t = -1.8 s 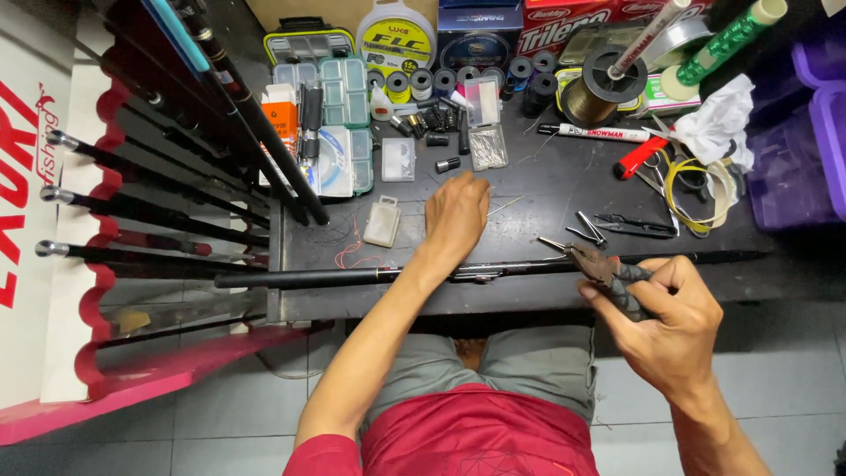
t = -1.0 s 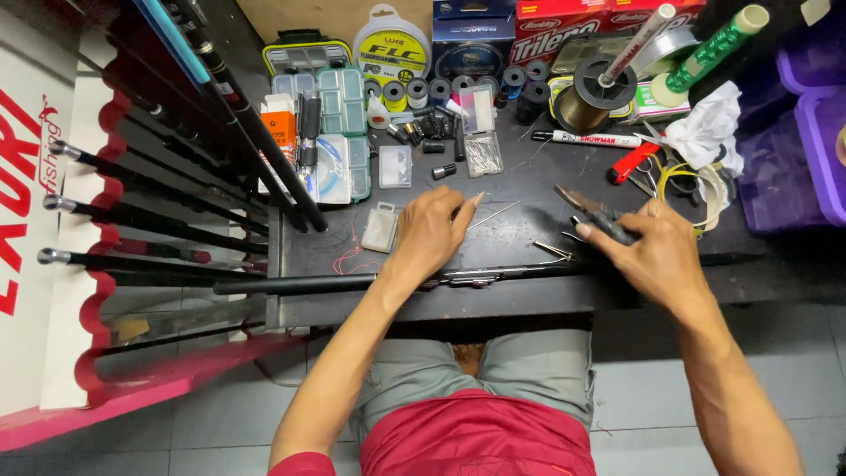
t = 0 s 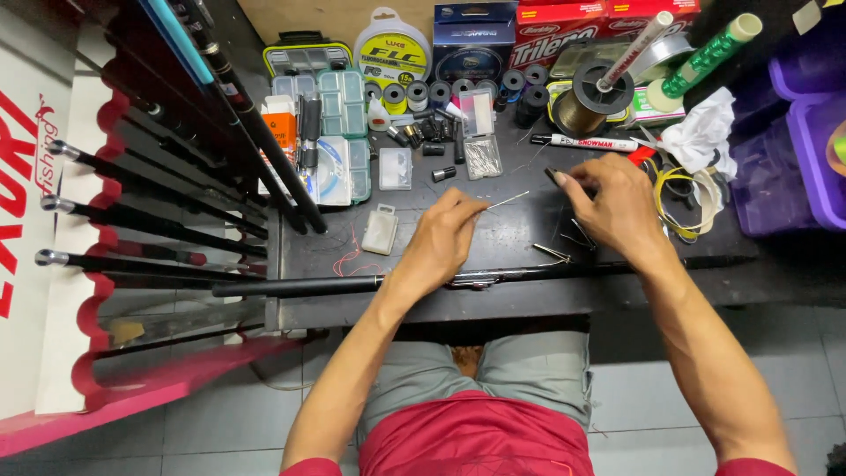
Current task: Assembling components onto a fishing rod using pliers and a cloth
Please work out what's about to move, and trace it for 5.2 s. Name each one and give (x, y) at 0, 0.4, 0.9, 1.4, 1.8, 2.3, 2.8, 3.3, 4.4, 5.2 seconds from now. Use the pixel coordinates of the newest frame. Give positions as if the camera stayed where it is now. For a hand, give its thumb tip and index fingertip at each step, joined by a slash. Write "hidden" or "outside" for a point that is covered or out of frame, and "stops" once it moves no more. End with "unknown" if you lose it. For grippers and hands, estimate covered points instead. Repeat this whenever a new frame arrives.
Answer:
rusty pliers with dark handles: (586, 194) (603, 205) stops
long thin metal needle: (497, 205) (437, 216) (443, 239) (452, 250) (455, 248) (456, 247) (463, 232) (479, 244) (475, 260) hidden
tiny metal fitting: hidden hidden hidden hidden hidden hidden (495, 180) (492, 227) (531, 242) (489, 275)
left hand: (474, 214)/(489, 209) (432, 232)/(437, 222) (441, 252)/(444, 237) (451, 255)/(456, 247) (455, 257)/(459, 245) (456, 254)/(459, 243) (459, 243)/(464, 222) (477, 250)/(479, 234) (474, 266)/(483, 249) (480, 286)/(488, 276)
right hand: (560, 182)/(571, 179) (486, 166)/(484, 156) (483, 154)/(477, 150) (481, 153)/(472, 152) (486, 147)/(480, 142) (484, 144)/(484, 142) (500, 186)/(492, 172) (497, 236)/(494, 216) (544, 234)/(547, 218) (490, 290)/(483, 264)

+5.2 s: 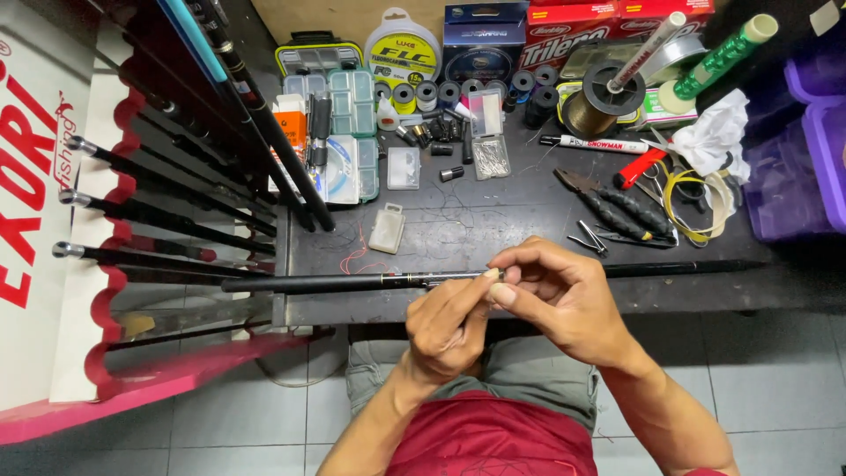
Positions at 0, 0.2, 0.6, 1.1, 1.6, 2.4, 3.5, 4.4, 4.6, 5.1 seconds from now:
rusty pliers with dark handles: (612, 204) (612, 204) (612, 204) (612, 204) (607, 201) (614, 235) (575, 298) (572, 310) (572, 297) (574, 295)
tiny metal fitting: (497, 275) (498, 276) (495, 269) (508, 268) (482, 248) (486, 259) (505, 282) stops
left hand: (488, 286)/(496, 276) (491, 284)/(503, 279) (484, 280)/(494, 269) (501, 280)/(507, 267) (480, 267)/(478, 251) (483, 277)/(481, 262) (485, 293)/(495, 285) (493, 286)/(503, 287) (495, 286)/(493, 285) (494, 286)/(491, 279)
right hand: (498, 290)/(492, 264) (497, 291)/(491, 267) (503, 274)/(494, 273) (509, 264)/(503, 279) (591, 219)/(614, 189) (588, 248)/(650, 256) (603, 295)/(632, 317) (558, 323)/(601, 324) (566, 316)/(625, 318) (567, 310)/(622, 318)

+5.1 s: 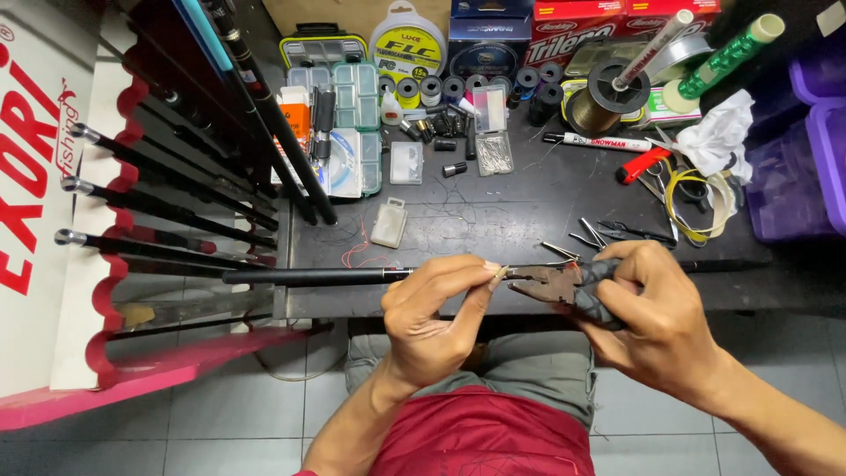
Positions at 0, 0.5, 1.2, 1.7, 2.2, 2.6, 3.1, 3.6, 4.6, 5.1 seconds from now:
rusty pliers with dark handles: (575, 288) (573, 306) (605, 300) (601, 301) (574, 302) (541, 304) (543, 303) (550, 295) (553, 269) (557, 293)
small translucent yellowish plastic case: (389, 223) (389, 223) (389, 223) (389, 223) (395, 213) (455, 250) (470, 275) (484, 268) (405, 227) (390, 220)
left hand: (495, 278)/(493, 270) (496, 278)/(505, 275) (509, 243)/(522, 241) (514, 229)/(507, 215) (407, 223)/(382, 195) (457, 242)/(475, 209) (471, 248)/(508, 246) (494, 242)/(518, 252) (424, 209)/(403, 191) (510, 270)/(504, 251)
right hand: (567, 304)/(622, 312) (556, 324)/(596, 331) (615, 310)/(586, 292) (599, 302)/(576, 294) (570, 302)/(557, 304) (532, 303)/(535, 311) (541, 302)/(539, 307) (551, 299)/(558, 305) (536, 283)/(582, 293) (534, 307)/(590, 326)

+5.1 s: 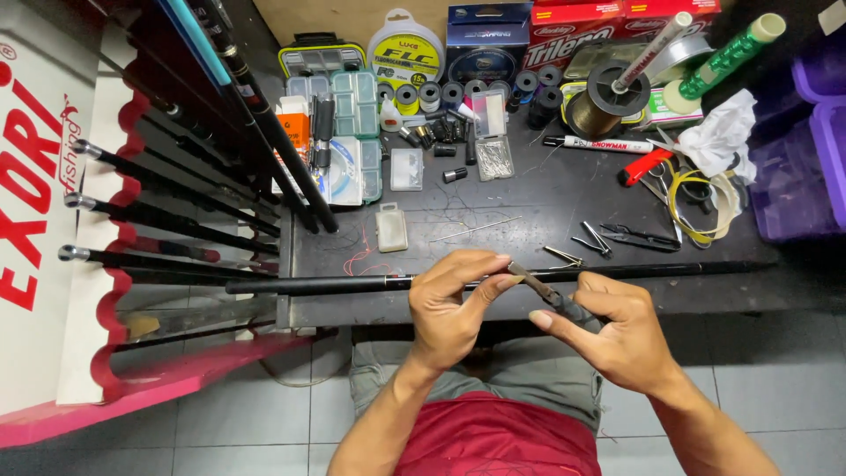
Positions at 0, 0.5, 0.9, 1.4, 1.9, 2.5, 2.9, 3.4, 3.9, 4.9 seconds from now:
rusty pliers with dark handles: (560, 303) (570, 306) (573, 301) (576, 315) (608, 299) (631, 270) (609, 212) (606, 202) (619, 206) (619, 206)
tiny metal fitting: (512, 266) (515, 290) (509, 291) (515, 304) hidden hidden hidden hidden hidden hidden
left hand: (512, 280)/(506, 261) (503, 292)/(507, 289) (499, 291)/(503, 287) (509, 299)/(507, 299) (487, 218)/(487, 218) (489, 193)/(486, 202) (484, 199)/(481, 192) (445, 280)/(450, 272) (431, 351)/(435, 342) (515, 406)/(513, 404)
right hand: (538, 315)/(595, 334) (538, 323)/(590, 333) (564, 299)/(617, 339) (545, 336)/(600, 341) (580, 314)/(610, 318) (605, 284)/(623, 280) (601, 227)/(625, 234) (604, 213)/(617, 202) (610, 259)/(608, 260) (439, 451)/(437, 432)

